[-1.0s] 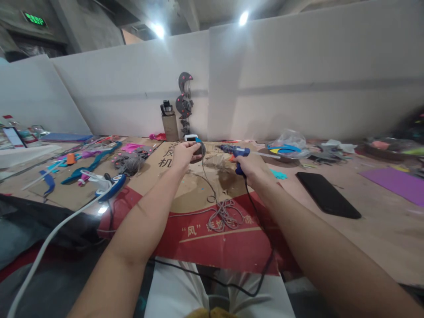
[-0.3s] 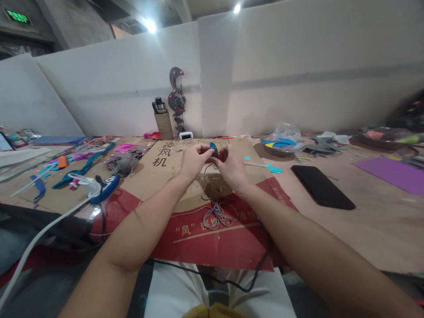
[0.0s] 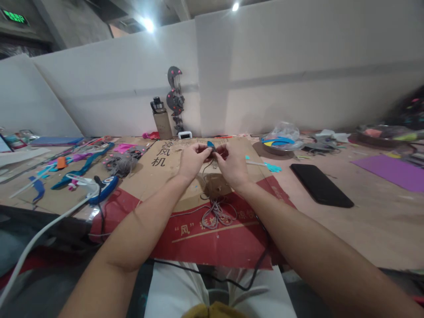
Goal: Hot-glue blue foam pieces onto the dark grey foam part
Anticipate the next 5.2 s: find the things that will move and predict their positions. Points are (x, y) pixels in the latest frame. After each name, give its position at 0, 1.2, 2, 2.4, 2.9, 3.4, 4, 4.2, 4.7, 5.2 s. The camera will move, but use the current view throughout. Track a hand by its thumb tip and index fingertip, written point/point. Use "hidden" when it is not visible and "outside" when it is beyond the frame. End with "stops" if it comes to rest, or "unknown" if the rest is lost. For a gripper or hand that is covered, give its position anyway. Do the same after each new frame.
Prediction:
right hand: (214, 152)/(217, 152) (220, 150)/(220, 151) (222, 151)/(224, 151) (221, 149)/(221, 149) (218, 147)/(219, 151) (218, 148)/(218, 151) (217, 151)/(222, 152) (216, 152)/(225, 154) (214, 153)/(223, 155) (217, 154)/(227, 155)

